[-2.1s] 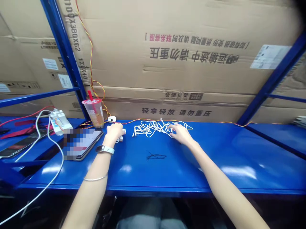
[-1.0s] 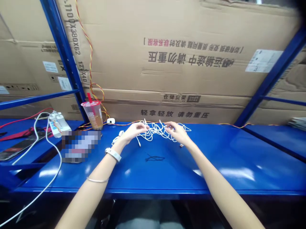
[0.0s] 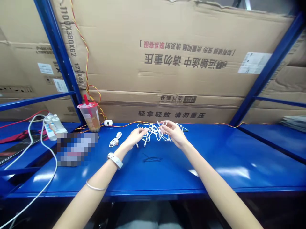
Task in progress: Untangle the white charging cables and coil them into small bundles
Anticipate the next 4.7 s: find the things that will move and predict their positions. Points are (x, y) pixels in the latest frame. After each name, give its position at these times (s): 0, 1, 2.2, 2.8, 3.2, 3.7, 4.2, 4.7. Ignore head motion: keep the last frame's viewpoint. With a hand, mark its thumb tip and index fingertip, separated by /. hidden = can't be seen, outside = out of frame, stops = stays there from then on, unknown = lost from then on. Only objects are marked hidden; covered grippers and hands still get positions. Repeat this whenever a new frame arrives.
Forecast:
white charging cable: (152, 132) (153, 135) (148, 132) (148, 133) (150, 134) (150, 132) (146, 131) (151, 140)
left hand: (148, 129)/(147, 131) (157, 137)/(154, 134) (150, 126)/(147, 128) (144, 122)/(145, 129) (153, 127)/(152, 130) (155, 129)/(156, 132) (151, 126)/(151, 128) (161, 141)/(161, 139)
right hand: (162, 126)/(160, 124) (153, 134)/(155, 128) (160, 136)/(161, 138) (160, 136)/(158, 136) (160, 129)/(161, 130) (158, 133)/(158, 129) (161, 131)/(162, 131) (158, 134)/(157, 130)

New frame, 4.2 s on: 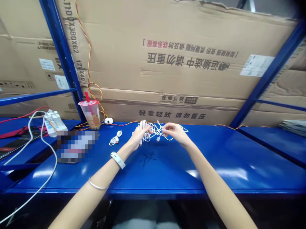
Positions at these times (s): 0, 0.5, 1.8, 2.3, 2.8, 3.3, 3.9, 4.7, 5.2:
white charging cable: (147, 130) (152, 139) (152, 138) (150, 127) (144, 122) (147, 125) (152, 128) (159, 135) (161, 136)
black twist tie: hidden hidden hidden hidden (151, 152) (157, 131) (154, 132) (157, 136) (158, 138)
left hand: (152, 125)/(152, 127) (162, 140)/(161, 139) (159, 140)/(157, 144) (151, 128)/(151, 133) (146, 123)/(144, 129) unknown
right hand: (162, 131)/(163, 131) (159, 133)/(158, 130) (154, 136)/(157, 139) (157, 134)/(156, 134) (151, 155)/(152, 156) (157, 131)/(158, 132) (154, 132)/(155, 134) (162, 134)/(159, 131) (158, 134)/(157, 135)

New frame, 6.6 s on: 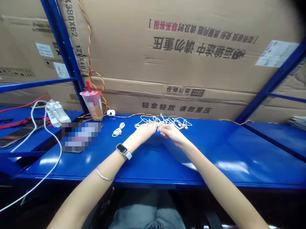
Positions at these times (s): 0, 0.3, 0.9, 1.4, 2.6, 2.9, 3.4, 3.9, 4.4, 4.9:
white charging cable: (158, 127) (160, 125) (159, 128) (160, 128) (159, 125) (160, 125) (156, 125) (156, 127) (155, 127) (138, 118)
left hand: (154, 128)/(154, 128) (156, 128)/(155, 128) (160, 131)/(158, 137) (159, 131)/(160, 132) (158, 128)/(157, 125) (157, 128)/(156, 126) (159, 129)/(155, 129) (157, 129)/(156, 130) (158, 129)/(158, 130) (140, 122)/(139, 124)
right hand: (158, 130)/(159, 133) (159, 126)/(160, 130) (160, 128)/(159, 128) (159, 127)/(161, 128) (159, 124)/(159, 127) (159, 123)/(160, 129) (159, 125)/(160, 132) (159, 126)/(160, 135) (159, 127)/(160, 135) (164, 121)/(162, 126)

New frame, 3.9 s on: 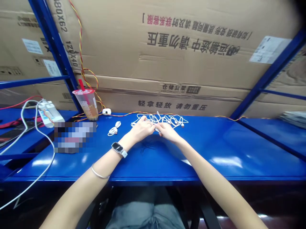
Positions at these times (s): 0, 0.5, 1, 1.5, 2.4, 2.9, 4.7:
white charging cable: (151, 125) (150, 125) (134, 117) (123, 123) (121, 126) stops
left hand: (153, 127)/(152, 128) (154, 127)/(154, 128) (136, 120)/(135, 122) (122, 127)/(121, 123) (147, 118)/(144, 120) (141, 115)/(140, 117) unknown
right hand: (155, 124)/(156, 133) (155, 125)/(156, 133) (159, 118)/(158, 124) (158, 126)/(159, 128) (144, 133)/(145, 132) (163, 126)/(160, 122) (155, 132)/(156, 133)

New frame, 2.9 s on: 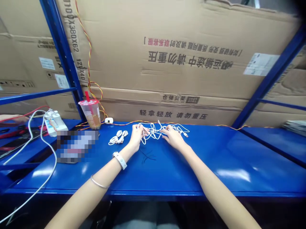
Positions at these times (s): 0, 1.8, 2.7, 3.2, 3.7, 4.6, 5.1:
white charging cable: (149, 132) (146, 132) (150, 130) (145, 129) (139, 128) (154, 138) (139, 125)
right hand: (164, 135)/(161, 131) (156, 142)/(158, 142) (160, 128)/(163, 131) (156, 134)/(158, 135) (161, 134)/(162, 138) (159, 131)/(162, 132) (159, 133)/(160, 132)

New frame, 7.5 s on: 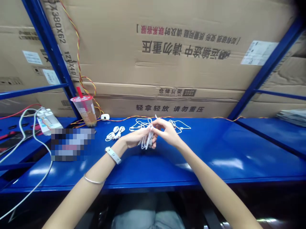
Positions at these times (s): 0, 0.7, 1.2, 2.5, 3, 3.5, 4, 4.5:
white charging cable: (148, 138) (148, 137) (151, 130) (154, 131) (151, 121) (131, 117) (150, 126) (151, 126)
black twist tie: hidden hidden hidden hidden hidden (148, 153) (153, 129) (152, 130)
left hand: (153, 127)/(156, 139) (153, 126)/(156, 141) (157, 132)/(153, 138) (159, 134)/(159, 138) (151, 125)/(152, 128) (135, 118)/(134, 120) (153, 131)/(150, 133) (153, 127)/(151, 132)
right hand: (151, 128)/(150, 127) (150, 130)/(150, 129) (154, 128)/(151, 131) (152, 126)/(153, 129) (154, 125)/(155, 123) (151, 155)/(153, 156) (152, 128)/(154, 130) (152, 130)/(154, 131)

